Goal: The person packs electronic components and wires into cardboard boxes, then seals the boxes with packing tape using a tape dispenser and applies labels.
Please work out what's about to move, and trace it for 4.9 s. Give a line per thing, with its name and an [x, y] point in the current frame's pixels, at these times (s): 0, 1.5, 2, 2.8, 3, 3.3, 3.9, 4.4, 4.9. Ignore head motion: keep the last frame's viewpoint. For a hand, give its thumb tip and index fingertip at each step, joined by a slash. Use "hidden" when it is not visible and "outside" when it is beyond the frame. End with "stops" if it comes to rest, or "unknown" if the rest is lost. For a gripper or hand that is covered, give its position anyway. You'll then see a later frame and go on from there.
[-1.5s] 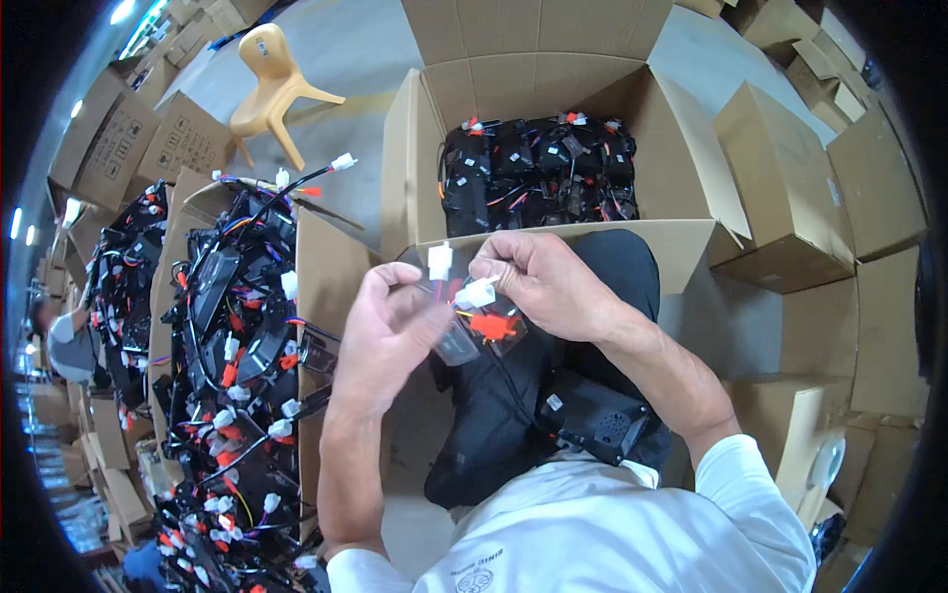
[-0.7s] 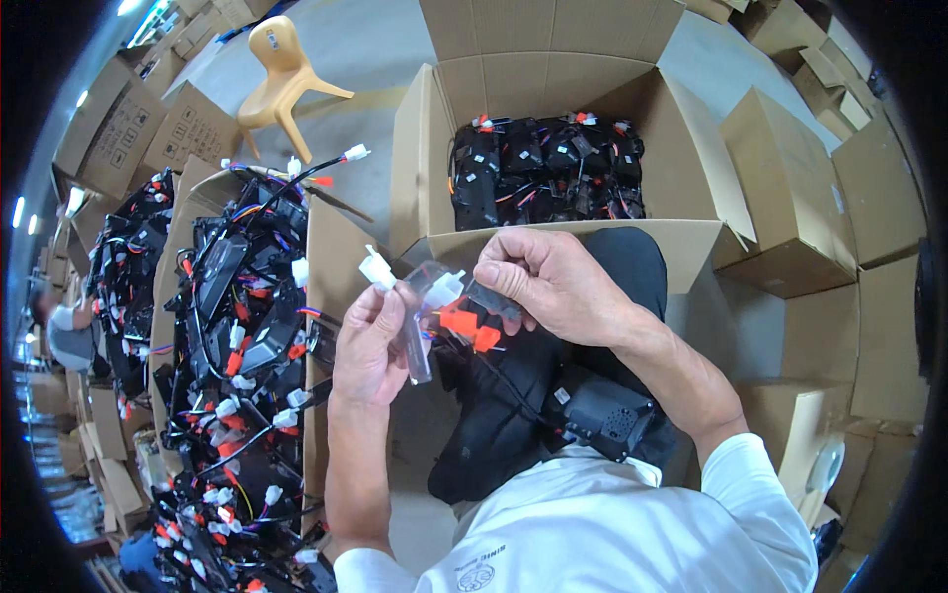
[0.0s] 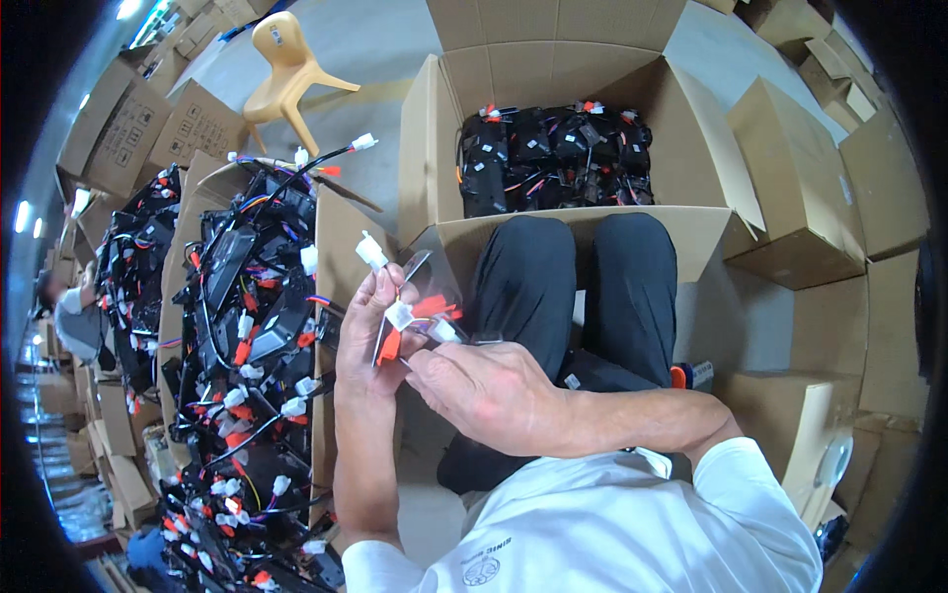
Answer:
black electronic module with wire harness, connectors and bagged tags: [412, 316] [422, 331] [442, 331] [470, 322] [484, 327] [492, 334] [459, 315] [460, 313] [467, 316]
left hand: [381, 272]/[396, 278] [377, 282]/[393, 281] [373, 289]/[396, 291] [421, 281]/[439, 284] [448, 287]/[457, 290] [469, 305]/[471, 297] [406, 283]/[425, 285] [430, 292]/[435, 291] [458, 310]/[454, 297]
right hand: [429, 385]/[426, 368] [452, 363]/[443, 337] [475, 280]/[478, 306] [491, 293]/[486, 287] [501, 289]/[497, 290] [489, 303]/[485, 301] [483, 296]/[474, 277] [477, 268]/[477, 244] [480, 272]/[482, 235]

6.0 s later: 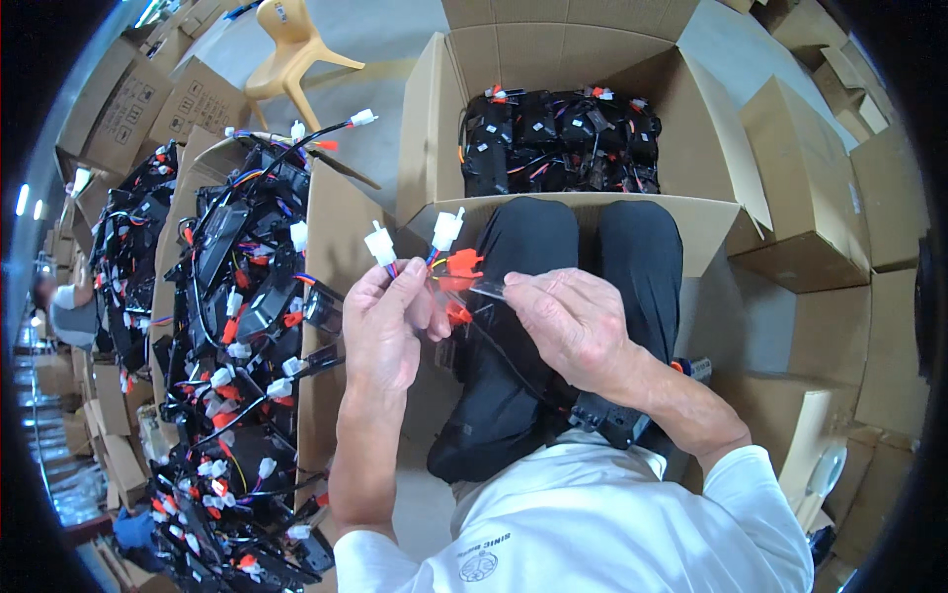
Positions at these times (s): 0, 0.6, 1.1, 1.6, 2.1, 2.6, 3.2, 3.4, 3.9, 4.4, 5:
left hand: [413, 263]/[425, 271] [400, 268]/[417, 271] [408, 265]/[425, 271] [409, 260]/[427, 270] [425, 282]/[428, 260] [404, 280]/[408, 265] [411, 264]/[423, 258] [411, 267]/[425, 257] [403, 279]/[423, 259] [441, 287]/[432, 270] [422, 278]/[416, 269]
right hand: [521, 307]/[517, 294] [493, 286]/[495, 284] [500, 275]/[499, 275] [495, 332]/[497, 314] [462, 354]/[445, 332] [457, 302]/[456, 283] [473, 264]/[468, 277] [486, 256]/[482, 277] [494, 267]/[491, 289] [466, 342]/[462, 319] [508, 250]/[495, 260]

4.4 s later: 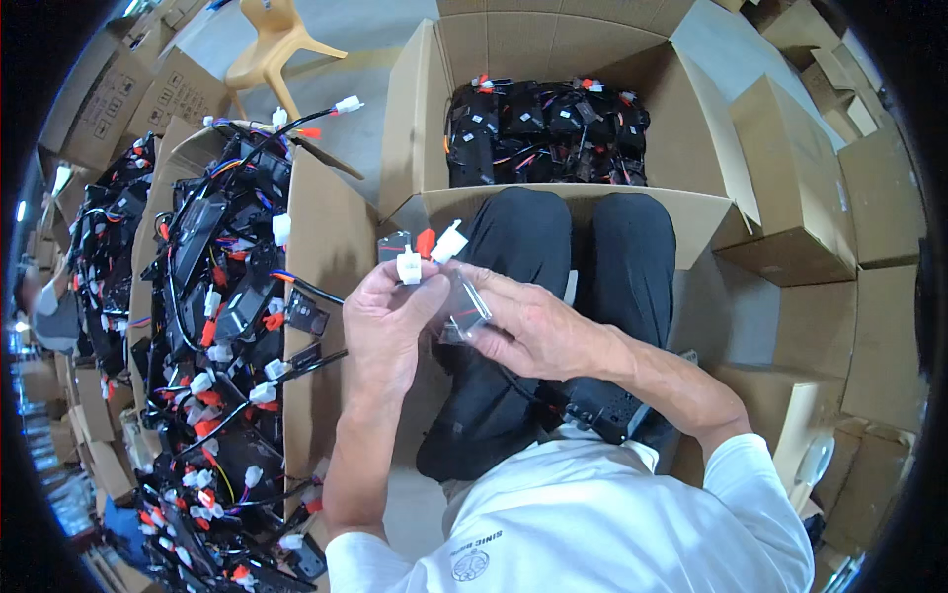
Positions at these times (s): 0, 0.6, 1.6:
left hand: [436, 282]/[426, 264] [415, 273]/[408, 263] [406, 267]/[400, 254]
right hand: [464, 341]/[460, 317] [510, 243]/[495, 253] [473, 326]/[454, 294]

